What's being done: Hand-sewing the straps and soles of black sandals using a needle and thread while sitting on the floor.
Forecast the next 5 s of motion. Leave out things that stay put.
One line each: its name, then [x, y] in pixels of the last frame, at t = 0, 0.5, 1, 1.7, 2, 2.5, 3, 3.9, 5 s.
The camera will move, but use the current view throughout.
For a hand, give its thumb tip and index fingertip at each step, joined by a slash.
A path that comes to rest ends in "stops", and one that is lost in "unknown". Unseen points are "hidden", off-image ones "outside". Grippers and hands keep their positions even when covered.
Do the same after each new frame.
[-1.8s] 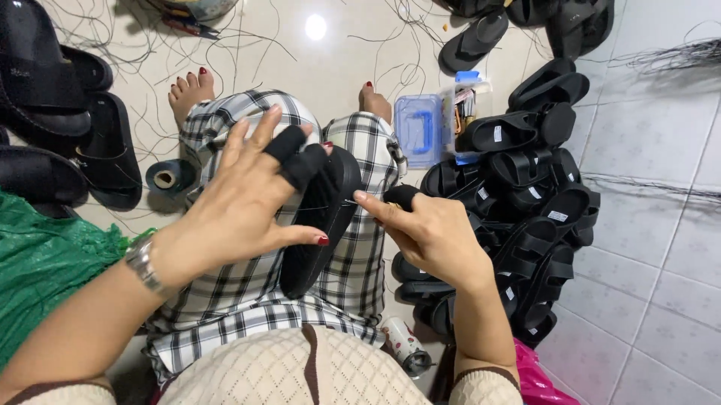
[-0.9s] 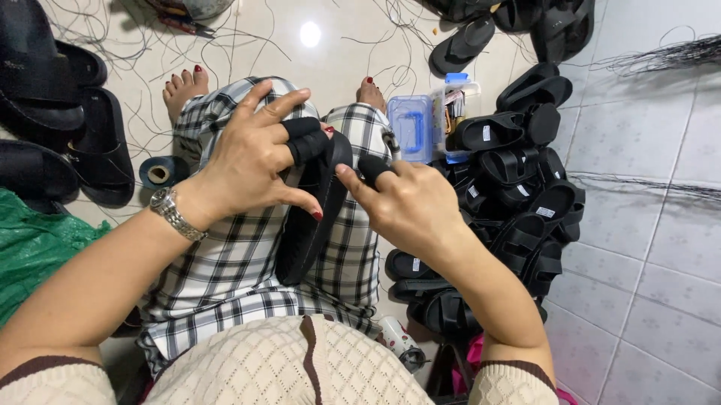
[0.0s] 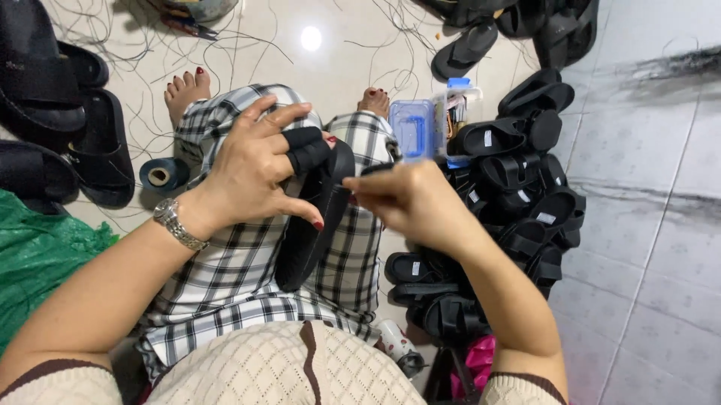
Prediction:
stitching awl with round wooden handle: [370, 194] [365, 190] [360, 187] [369, 192] [368, 192] [364, 192] [369, 196] [416, 212] [382, 209]
length of black sewing thread: hidden hidden hidden [313, 198] [315, 198] [318, 197] [317, 196] [317, 193] [341, 190]
left hand: [321, 227]/[308, 155] [317, 218]/[303, 158] [295, 203]/[306, 191] [305, 191]/[305, 173] [265, 174]/[243, 161] [303, 200]/[308, 187] [313, 200]/[308, 190] [323, 227]/[311, 173] [298, 207]/[276, 202]
right hand: [358, 199]/[344, 182] [357, 194]/[348, 185] [356, 190]/[323, 160] [367, 197]/[354, 189] [364, 194]/[356, 185] [364, 197]/[352, 189] [371, 196]/[352, 191] [380, 224]/[397, 189] [366, 204]/[368, 182]

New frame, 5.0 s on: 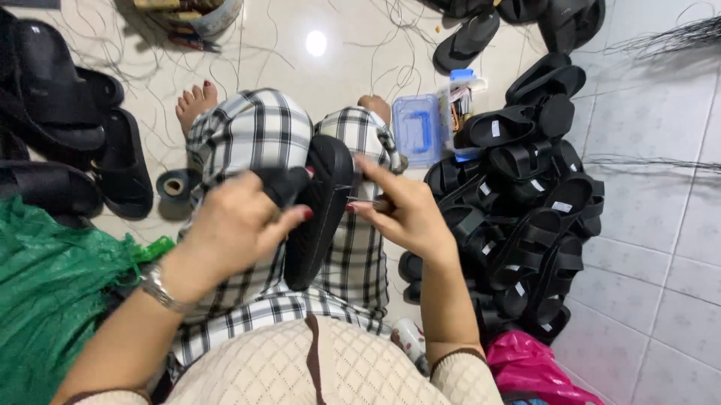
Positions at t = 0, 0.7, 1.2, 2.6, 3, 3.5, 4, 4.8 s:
stitching awl with round wooden handle: [379, 205] [399, 151] hidden [364, 195] [372, 204] [383, 216] [370, 201] [401, 229]
left hand: [298, 207]/[277, 204] [309, 241]/[277, 257] [143, 198]/[129, 199] [305, 217]/[313, 202] [330, 222]/[311, 205] [330, 233]/[309, 169] [295, 207]/[290, 186] [315, 244]/[327, 237]
right hand: [363, 201]/[364, 180] [366, 142]/[361, 153] [400, 195]/[385, 165] [355, 201]/[354, 191] [383, 219]/[359, 198] [363, 223]/[362, 220] [373, 184]/[369, 178] [366, 220]/[363, 222]

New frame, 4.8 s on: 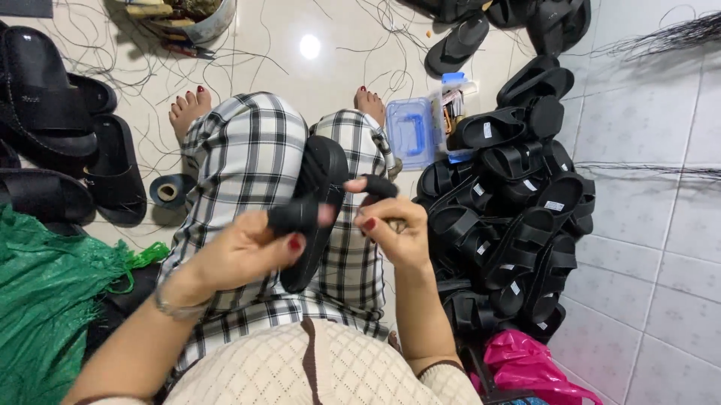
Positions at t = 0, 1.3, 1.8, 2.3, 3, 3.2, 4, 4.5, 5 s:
stitching awl with round wooden handle: [394, 225] [396, 164] [398, 158] [398, 158] hidden hidden hidden hidden hidden
small red-handled thread nippers: hidden hidden hidden [379, 227] [391, 173] [396, 167] [336, 184] [332, 179] [378, 165]
right hand: [360, 218]/[356, 220] [393, 179]/[395, 171] [391, 215]/[399, 211] [380, 228]/[378, 232] [392, 175]/[398, 151] [398, 173]/[403, 152] [336, 182]/[332, 168] [333, 173]/[329, 163] [375, 174]/[375, 152]

